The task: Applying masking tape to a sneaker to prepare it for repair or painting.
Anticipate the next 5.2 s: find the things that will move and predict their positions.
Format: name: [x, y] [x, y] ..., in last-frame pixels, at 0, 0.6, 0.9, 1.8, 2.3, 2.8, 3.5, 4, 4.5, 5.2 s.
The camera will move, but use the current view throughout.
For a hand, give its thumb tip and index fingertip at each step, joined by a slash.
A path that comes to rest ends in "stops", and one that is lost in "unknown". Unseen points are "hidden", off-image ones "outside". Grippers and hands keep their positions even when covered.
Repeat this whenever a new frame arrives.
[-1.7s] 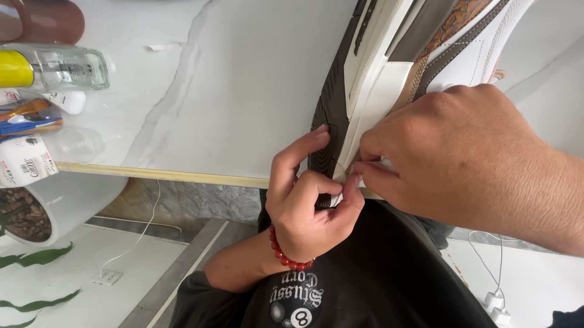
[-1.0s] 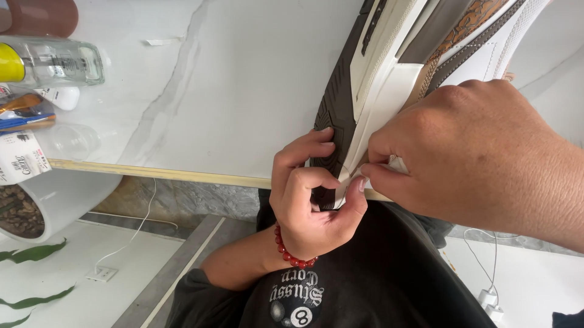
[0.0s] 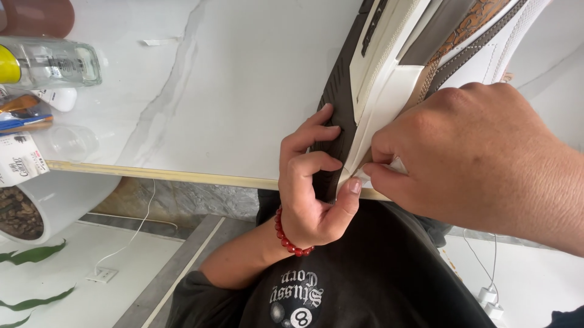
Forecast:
white and brown sneaker: [409, 73] [408, 72] [400, 70] [365, 197] [393, 121] [406, 133] stops
roll of masking tape: hidden hidden [402, 146] [436, 272] [420, 195] [419, 247] [395, 282] [421, 278] [420, 289] [404, 283]
left hand: [353, 175]/[332, 159] [365, 189]/[352, 174] [328, 182]/[330, 170] [317, 192]/[365, 190] [416, 108]/[417, 62] [425, 187]/[414, 173] [414, 250]/[421, 226] [396, 243]/[433, 221] [384, 236]/[419, 229] [401, 228]/[388, 176]
right hand: [384, 167]/[409, 173] [389, 161]/[411, 155] [387, 155]/[403, 149] [412, 224]/[409, 230] [428, 141]/[411, 156] [425, 215]/[418, 190] [408, 255]/[388, 224] [420, 232]/[422, 233] [440, 229]/[437, 234] [420, 223]/[418, 217]

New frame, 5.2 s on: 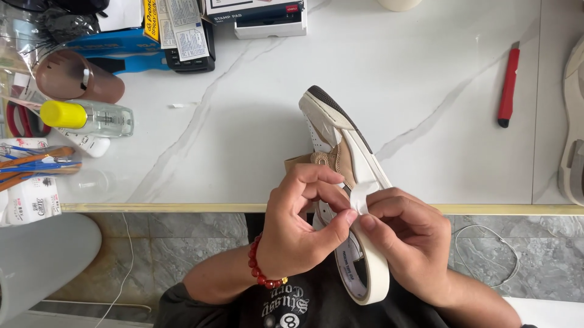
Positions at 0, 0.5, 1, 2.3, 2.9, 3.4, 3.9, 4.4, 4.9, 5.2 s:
roll of masking tape: [361, 260] [351, 259] [369, 257] [357, 228] [325, 269] [345, 226] [349, 220] [345, 216] stops
left hand: [352, 215]/[337, 177] [351, 210]/[336, 179] [347, 211]/[326, 177] [335, 145]/[325, 121] [344, 176]/[339, 151] [333, 125]/[332, 121] [334, 128]/[338, 115] [337, 130]/[339, 114] [333, 127]/[333, 116] [332, 125]/[331, 117]
right hand: [367, 221]/[366, 218] [366, 218]/[373, 198] [367, 212]/[367, 211] [333, 270]/[349, 249] [339, 285]/[337, 282] [331, 275]/[345, 255] [337, 256]/[354, 242] [331, 257]/[346, 235] stops

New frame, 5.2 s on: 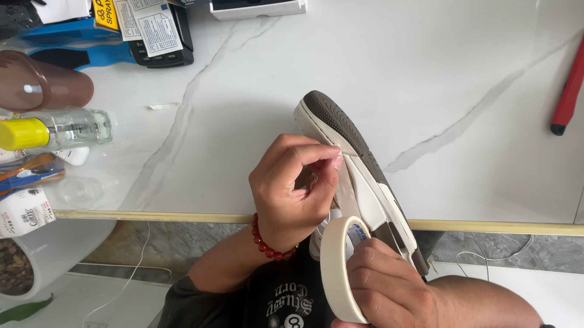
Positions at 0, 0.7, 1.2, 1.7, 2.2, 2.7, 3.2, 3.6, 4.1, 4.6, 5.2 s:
roll of masking tape: [347, 270] [345, 269] [346, 272] [351, 273] [348, 274] [344, 277] [343, 279] [350, 281] [350, 284] [349, 280] [347, 278]
left hand: [336, 153]/[334, 148] [336, 151]/[335, 151] [339, 151]/[336, 148] [338, 155]/[333, 143] [334, 157]/[307, 109] [333, 163]/[317, 95] [340, 173]/[322, 97] [332, 179]/[318, 97] [337, 173]/[320, 96] [342, 171]/[322, 97] [346, 181]/[315, 94]
right hand: [327, 325]/[348, 294] [325, 323]/[349, 294] [327, 322]/[349, 297] [330, 317]/[353, 298] [327, 317]/[349, 300] [322, 315]/[345, 297] [325, 304]/[346, 299] [342, 301]/[354, 301] [339, 298]/[353, 302] [333, 302]/[351, 299] [322, 309]/[347, 294]

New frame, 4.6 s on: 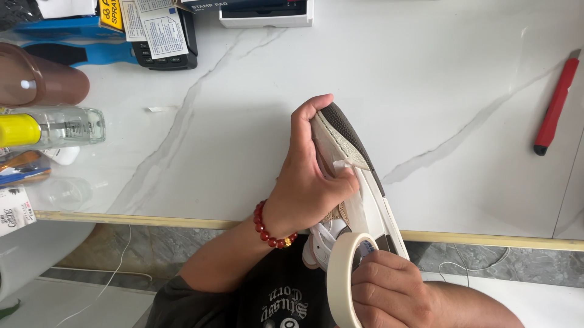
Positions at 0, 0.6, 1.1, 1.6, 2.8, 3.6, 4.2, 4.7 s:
left hand: [347, 174]/[330, 100] [351, 184]/[324, 97] [345, 178]/[327, 100] [350, 183]/[330, 99] [348, 165]/[331, 105] [340, 164]/[337, 110] [350, 167]/[333, 107] [348, 182]/[324, 100]
right hand: [336, 305]/[354, 302] [326, 312]/[350, 297] [342, 301]/[357, 300] [343, 298]/[357, 300] [326, 311]/[351, 296] [325, 313]/[350, 299] [326, 313]/[351, 292] [325, 313]/[350, 291]

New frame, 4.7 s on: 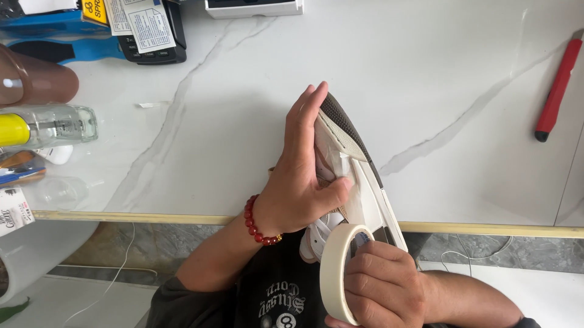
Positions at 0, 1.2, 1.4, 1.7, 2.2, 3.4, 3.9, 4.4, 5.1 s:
white and brown sneaker: [356, 184] [359, 183] [359, 183] [356, 194] [361, 208] [402, 191] [416, 187] [415, 174] [417, 175]
roll of masking tape: [347, 275] [353, 268] [362, 271] [355, 269] [332, 271] [379, 279] [421, 263] [447, 249] [452, 256]
left hand: [343, 178]/[316, 94] [339, 187]/[332, 120] [334, 228]/[348, 199] [340, 226]/[355, 212] [344, 229]/[344, 221] [374, 242]/[367, 227] [373, 237]/[370, 224] [348, 208]/[361, 195] [341, 215]/[359, 205]
right hand: [321, 312]/[346, 288] [326, 327]/[339, 288] outside/[345, 288] outside/[343, 289] [363, 287]/[409, 244] [494, 181]/[483, 141] [404, 263]/[421, 258] [447, 247]/[455, 246] [447, 255]/[471, 254]

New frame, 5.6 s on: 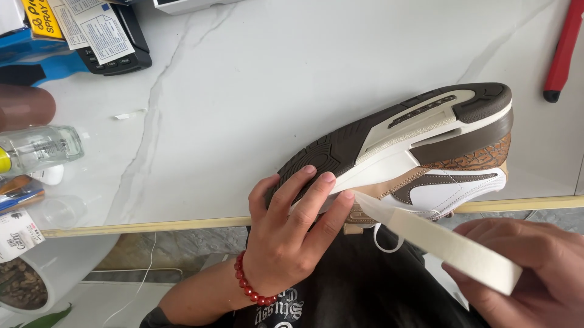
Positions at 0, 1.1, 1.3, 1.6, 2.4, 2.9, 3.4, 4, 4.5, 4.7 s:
white and brown sneaker: [401, 158] [404, 160] [399, 162] [394, 164] [390, 162] [394, 161] stops
roll of masking tape: [454, 251] [455, 233] [453, 226] [470, 210] [494, 203] [495, 205] [499, 204] [496, 203] [489, 218] [470, 217]
right hand: [447, 265]/[476, 252] [429, 271]/[418, 201] [434, 274]/[412, 213] [445, 241]/[426, 198] [417, 213]/[397, 187] [421, 212]/[406, 185] [423, 214]/[405, 186] [429, 209]/[403, 181] [424, 221]/[409, 190] [423, 222]/[406, 190]

